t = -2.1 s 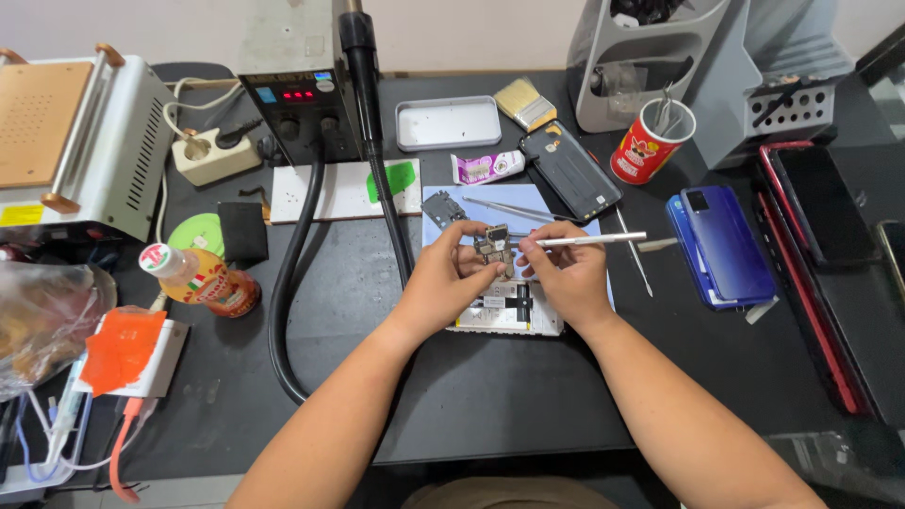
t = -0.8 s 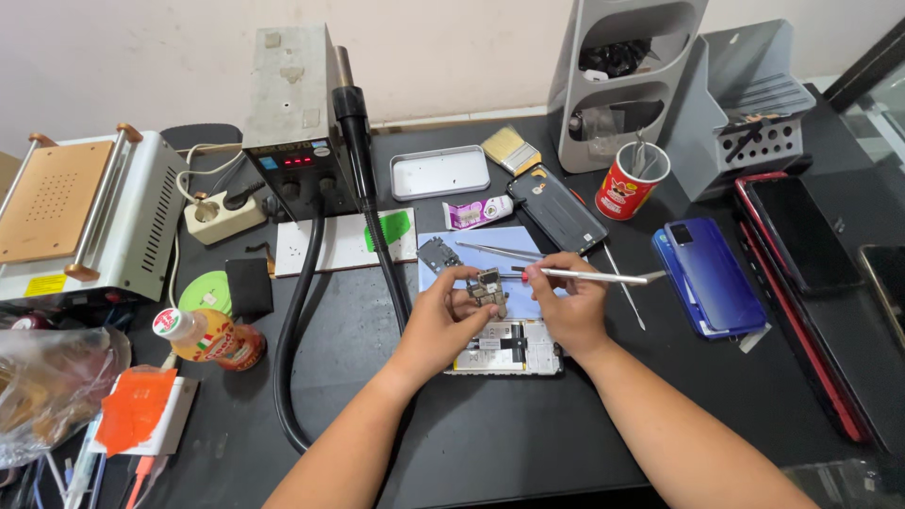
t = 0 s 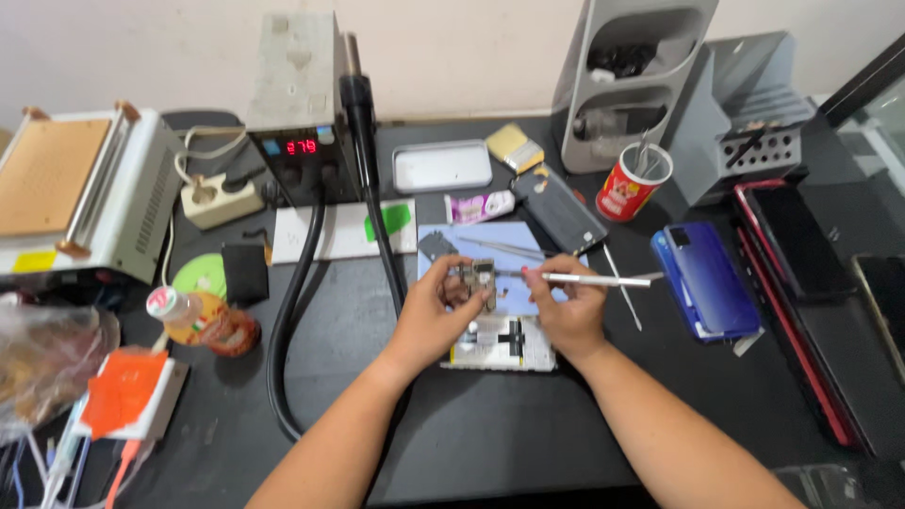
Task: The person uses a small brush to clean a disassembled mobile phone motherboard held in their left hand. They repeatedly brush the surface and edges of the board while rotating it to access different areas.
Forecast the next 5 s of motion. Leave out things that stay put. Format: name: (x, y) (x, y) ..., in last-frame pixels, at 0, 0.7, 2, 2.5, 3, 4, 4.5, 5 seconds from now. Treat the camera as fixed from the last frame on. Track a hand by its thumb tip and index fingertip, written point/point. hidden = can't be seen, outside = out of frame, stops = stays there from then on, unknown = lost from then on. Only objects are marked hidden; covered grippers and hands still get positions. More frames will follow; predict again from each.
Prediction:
left hand: (487, 292)/(476, 265) (487, 296)/(481, 270) (493, 301)/(489, 278) (490, 301)/(484, 281) (490, 299)/(486, 281) (479, 289)/(475, 268) (484, 294)/(474, 266) (479, 294)/(477, 278)
right hand: (528, 274)/(535, 271) (527, 275)/(530, 275) (520, 277)/(524, 285) (529, 279)/(536, 300) (556, 271)/(547, 297) (552, 273)/(546, 301) (543, 269)/(540, 292) (522, 283)/(527, 297)

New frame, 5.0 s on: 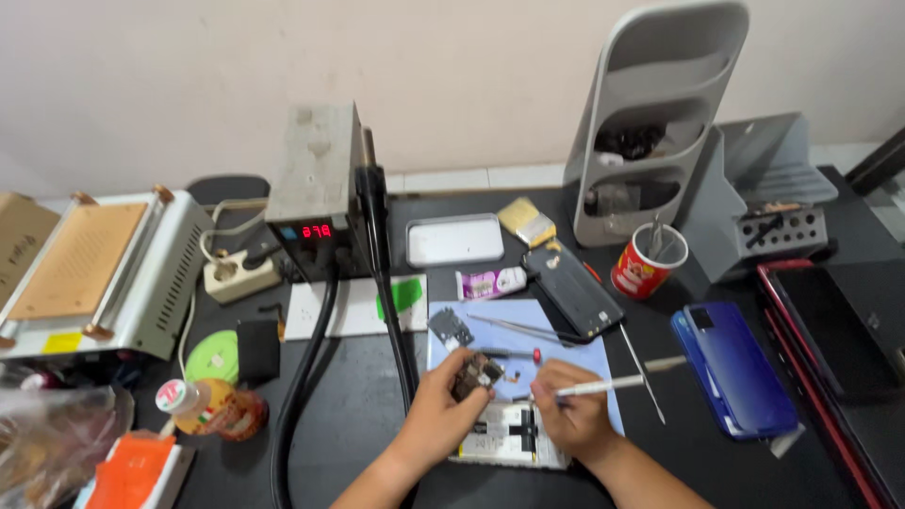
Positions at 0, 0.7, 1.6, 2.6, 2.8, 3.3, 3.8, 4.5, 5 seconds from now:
phone motherboard: (477, 375) (461, 369) (473, 369) (468, 373) (468, 372) (450, 347) (458, 359) (452, 377) (462, 388)
thin silver-handled brush tool: (585, 389) (594, 397) (591, 397) (599, 395) (592, 397) (597, 395) (594, 409) (596, 405) (613, 401)
left hand: (489, 390)/(487, 371) (477, 380)/(476, 358) (486, 377)/(485, 361) (486, 379)/(489, 347) (465, 361)/(488, 353) (426, 342)/(455, 317) (447, 364)/(449, 325) (453, 368)/(462, 338) (468, 371)/(482, 347)
right hand: (534, 383)/(540, 397) (543, 385)/(549, 402) (541, 385)/(545, 404) (552, 381)/(550, 397) (544, 382)/(545, 394) (543, 375)/(543, 385) (546, 371)/(545, 361) (558, 360)/(557, 341) (564, 365)/(549, 356)

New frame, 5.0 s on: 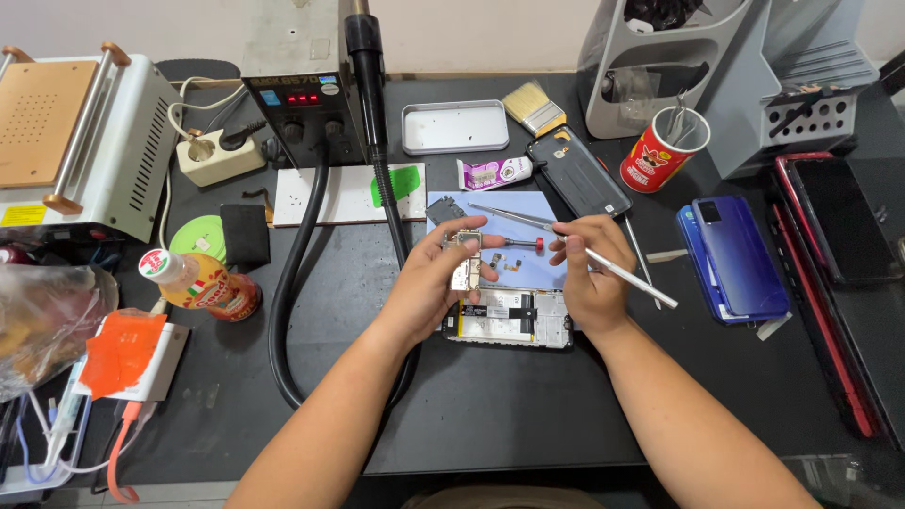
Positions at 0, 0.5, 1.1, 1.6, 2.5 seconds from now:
phone motherboard: (464, 262) (460, 255) (481, 253) (486, 265) (484, 268)
thin silver-handled brush tool: (618, 271) (620, 282) (597, 258) (578, 256) (571, 257)
left hand: (471, 243)/(485, 223) (445, 231)/(476, 214) (492, 265)/(489, 227) (495, 285)/(498, 246) (498, 276)/(499, 244)
right hand: (571, 236)/(555, 231) (584, 234)/(564, 221) (565, 227)/(598, 227) (548, 236)/(586, 228) (544, 247)/(583, 231)

